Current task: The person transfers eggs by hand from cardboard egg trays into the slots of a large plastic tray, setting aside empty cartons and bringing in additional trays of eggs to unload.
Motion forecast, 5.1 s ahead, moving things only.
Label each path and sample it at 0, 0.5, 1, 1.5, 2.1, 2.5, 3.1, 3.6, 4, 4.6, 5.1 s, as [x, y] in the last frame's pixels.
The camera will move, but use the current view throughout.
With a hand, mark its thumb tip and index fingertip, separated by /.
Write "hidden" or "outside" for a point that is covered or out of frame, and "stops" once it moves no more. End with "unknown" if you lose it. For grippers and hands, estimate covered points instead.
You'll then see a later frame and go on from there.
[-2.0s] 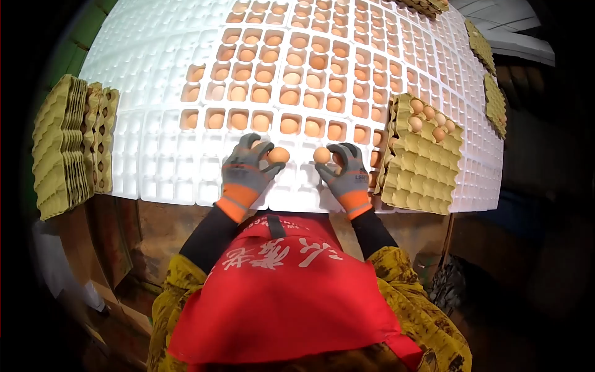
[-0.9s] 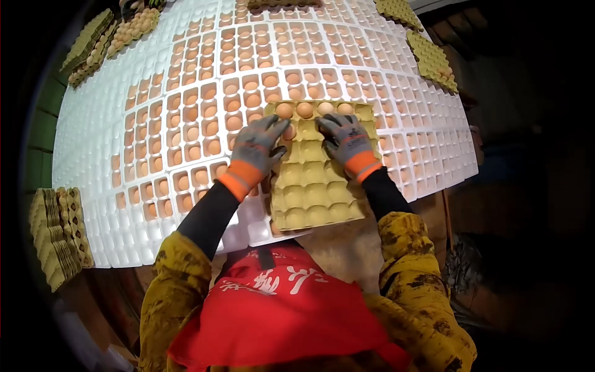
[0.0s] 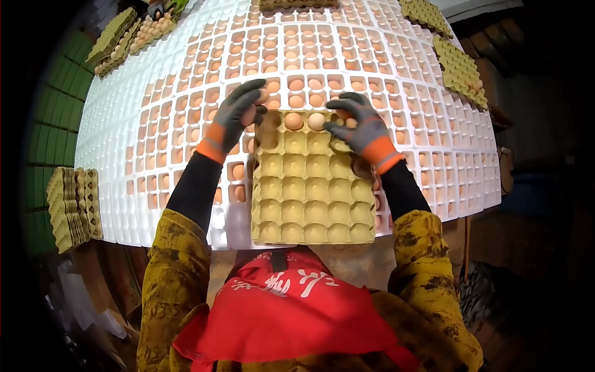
cardboard egg tray: [314, 179] [314, 179] [314, 179] [314, 179] [343, 163] [346, 160] [361, 160] [335, 129] [59, 150] [56, 217] [59, 209]
handful of brown eggs: [255, 105] [207, 150] [177, 218] [150, 221] [172, 216] stops
handful of brown eggs: [342, 117] [282, 174] [201, 216] [217, 216] stops
left hand: [255, 95]/[263, 84] [202, 158]/[199, 144] [174, 230]/[169, 216] [144, 220]/[139, 206] [245, 224]/[236, 197] [164, 209]/[161, 200] [165, 199]/[156, 184] [130, 211]/[126, 201] unknown
right hand: [329, 127]/[332, 100] [267, 187]/[274, 163] [192, 229]/[193, 211] [219, 218]/[212, 201] [384, 211]/[396, 202] [383, 210]/[390, 201] [388, 208]/[394, 198] [365, 208]/[368, 187] [70, 205]/[73, 195] [61, 246]/[66, 233] [99, 243]/[101, 232]

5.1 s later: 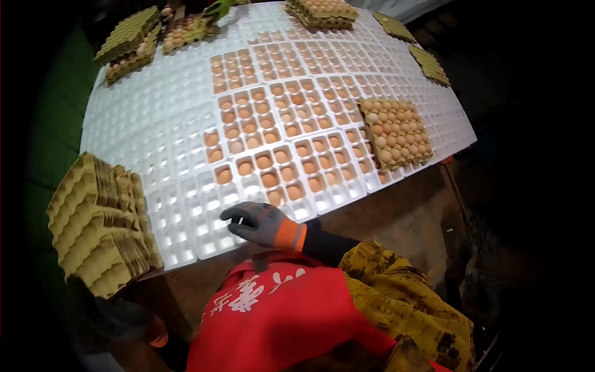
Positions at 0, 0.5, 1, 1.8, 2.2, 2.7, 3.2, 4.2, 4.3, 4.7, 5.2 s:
cardboard egg tray: [396, 134] [396, 134] [396, 134] [396, 134] [396, 134] [396, 134] [396, 134] [369, 129] [347, 136] [288, 151] [288, 150]
handful of brown eggs: hidden [395, 148] [388, 141] [379, 121] [293, 213] [317, 201] [309, 203] [309, 203] hidden hidden hidden
handful of brown eggs: hidden [406, 151] [403, 140] [398, 123] [350, 190] [342, 191] [355, 186] [355, 186] [355, 186] [355, 186] hidden
handful of brown eggs: hidden hidden hidden hidden hidden hidden hidden [385, 152] [385, 152] [385, 152] [290, 178]
handful of brown eggs: hidden hidden hidden hidden hidden hidden hidden [406, 152] [406, 152] [406, 152] [327, 172]
left hand: [117, 286]/[90, 267] [396, 164]/[398, 148] [389, 147]/[385, 133] [386, 127]/[373, 115] [300, 215]/[285, 205] [324, 210]/[312, 194] [292, 210]/[292, 196] [347, 149]/[334, 136] [317, 157]/[304, 147] [246, 173]/[239, 162] [292, 188]/[293, 172]
right hand: [230, 229]/[226, 215] [411, 158]/[409, 147] [405, 143]/[404, 132] [399, 127]/[398, 115] [354, 198]/[348, 178] [344, 197]/[345, 182] [366, 183]/[361, 170] [410, 131]/[405, 128] [390, 134]/[385, 132] [336, 136]/[333, 136] [330, 173]/[323, 156]

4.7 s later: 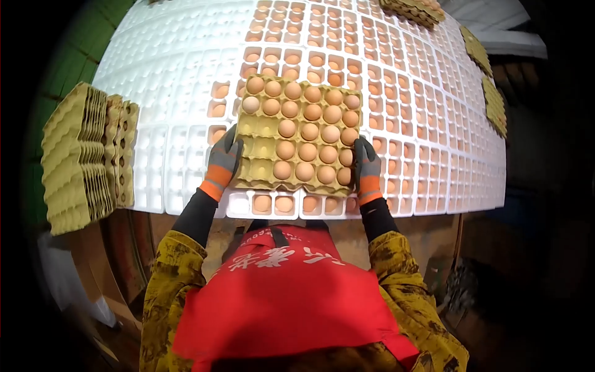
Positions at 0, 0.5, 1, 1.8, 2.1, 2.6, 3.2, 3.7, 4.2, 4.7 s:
handful of brown eggs: [291, 165] [286, 167] [303, 167] [230, 164] [146, 199] [166, 192] [156, 198] [156, 198] hidden hidden
handful of brown eggs: [338, 169] [331, 176] [352, 180] [350, 170] [192, 218] [195, 205] [206, 204] hidden hidden hidden
handful of brown eggs: hidden hidden hidden hidden hidden hidden [267, 142] [279, 146] [292, 126] [300, 118]
handful of brown eggs: hidden hidden hidden hidden hidden hidden [296, 146] [324, 155] [336, 134] [352, 135]
left hand: [239, 143]/[238, 127] [280, 183]/[288, 165] [307, 181]/[315, 162] [237, 180]/[228, 150] [151, 209]/[142, 191] [163, 207]/[160, 188] [148, 199]/[148, 181] [280, 167]/[295, 149] [289, 138]/[295, 121] [305, 127]/[309, 123]
right hand: [358, 142]/[356, 138] [330, 184]/[330, 162] [349, 186]/[357, 167] [347, 168]/[350, 150] [187, 229]/[185, 204] [190, 215]/[191, 195] [223, 211]/[212, 195] [326, 168]/[326, 146] [333, 143]/[337, 128] [349, 150]/[353, 126]

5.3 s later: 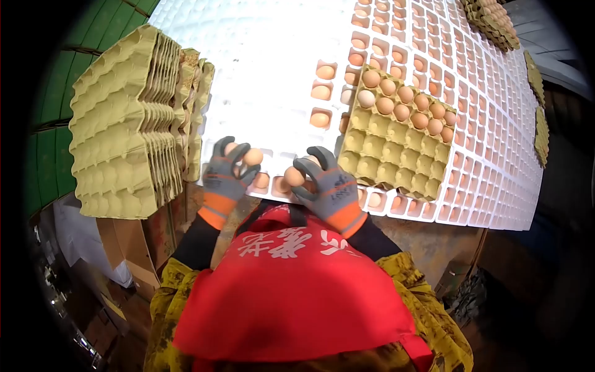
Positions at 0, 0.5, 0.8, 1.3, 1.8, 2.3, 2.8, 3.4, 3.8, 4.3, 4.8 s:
handful of brown eggs: [244, 154] [222, 159] [235, 152] [235, 152] hidden hidden hidden hidden hidden hidden hidden
handful of brown eggs: hidden hidden [378, 103] [371, 99] [390, 104] [385, 79] [224, 123] [220, 129] [233, 123] hidden hidden
handful of brown eggs: hidden hidden [412, 115] [421, 120] [411, 111] [411, 92] [306, 138] [292, 131] [292, 121] hidden hidden
left hand: [253, 169]/[247, 148] [223, 156]/[217, 131] [223, 149]/[222, 129] [363, 111]/[378, 92] [380, 113]/[391, 97] [384, 92]/[383, 78] [235, 135]/[225, 116] [221, 129]/[212, 108] [245, 111]/[242, 89] [367, 117]/[374, 94] [372, 86]/[385, 75]
right hand: [298, 190]/[301, 161] [298, 169]/[305, 148] [297, 149]/[296, 129] [417, 130]/[421, 109] [405, 122]/[410, 104] [409, 107]/[410, 88] [303, 152]/[305, 123] [286, 130]/[287, 117] [294, 135]/[296, 112] [460, 153]/[468, 138] [453, 141]/[457, 125]

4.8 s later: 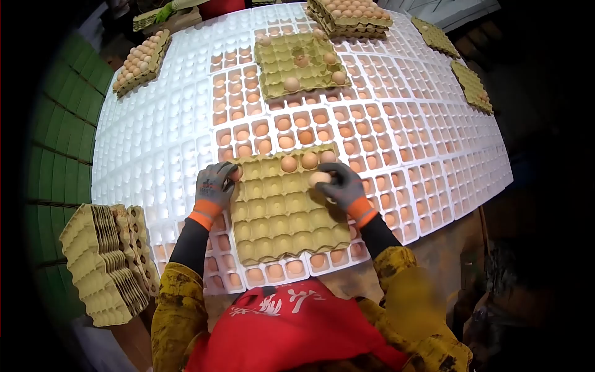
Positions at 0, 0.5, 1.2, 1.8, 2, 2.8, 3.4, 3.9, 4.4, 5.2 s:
cardboard egg tray: [288, 205] [288, 205] [288, 205] [288, 205] [288, 205] [288, 205] [288, 205] [289, 198] [78, 263] [102, 272]
stack of empty cardboard trays: [101, 265] [101, 265] [101, 265] [101, 265] [101, 265] [101, 265] [101, 265] [101, 265] [101, 265] [109, 276]
handful of brown eggs: [234, 174] [223, 162] [285, 151] [278, 167] [178, 228] [148, 232] [151, 212] [166, 213] hidden hidden
handful of brown eggs: [324, 179] [346, 169] [343, 158] [326, 189] [245, 209] [180, 210] [189, 193] [189, 193] hidden hidden
left hand: [230, 181]/[234, 167] [216, 161]/[218, 152] [287, 151]/[294, 140] [287, 172]/[282, 153] [173, 227]/[185, 218] [157, 231]/[149, 221] [171, 189]/[163, 176] [246, 230]/[222, 208] [104, 335]/[84, 335] [108, 319]/[109, 329]
right hand: [323, 184]/[323, 165] [343, 175]/[343, 161] [337, 164]/[345, 149] [317, 203]/[316, 183] [231, 214]/[231, 198] [171, 211]/[167, 203] [198, 204]/[196, 186] [350, 204]/[354, 191] [87, 180]/[82, 160] [83, 207]/[86, 199]

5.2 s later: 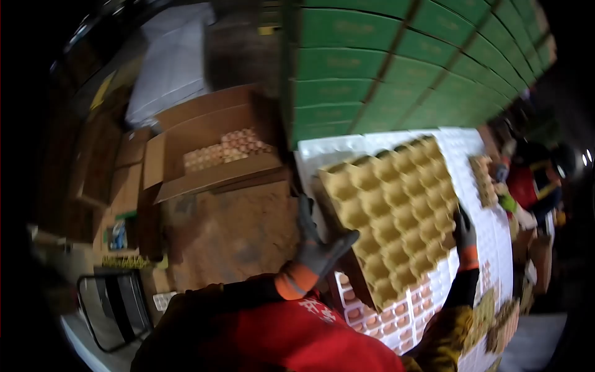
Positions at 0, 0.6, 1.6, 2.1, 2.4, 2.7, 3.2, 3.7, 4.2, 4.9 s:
cardboard egg tray: [392, 219] [392, 217] [412, 368] outside outside stops
stack of empty cardboard trays: [383, 225] [383, 222] [405, 366] [415, 369] outside stops
stack of cardboard trays with eggs: [403, 264] [403, 264] [403, 264] [403, 264] [356, 199] [369, 210] [370, 212] [396, 271] [401, 272] [401, 272]
left hand: [349, 234]/[305, 197] [342, 235]/[342, 218] outside/[381, 370] [400, 319]/[413, 307] [352, 145]/[349, 144] [377, 163]/[381, 184] [365, 158]/[367, 175] [390, 225]/[394, 235] [368, 317]/[386, 315] [382, 306]/[399, 305]
right hand: [458, 212]/[456, 204] [455, 235]/[449, 221] outside [456, 369]/[463, 365] [414, 280]/[412, 269] [394, 253]/[398, 252] [398, 254]/[400, 248] [419, 305]/[424, 296] [375, 324]/[388, 316] [399, 332]/[409, 330]

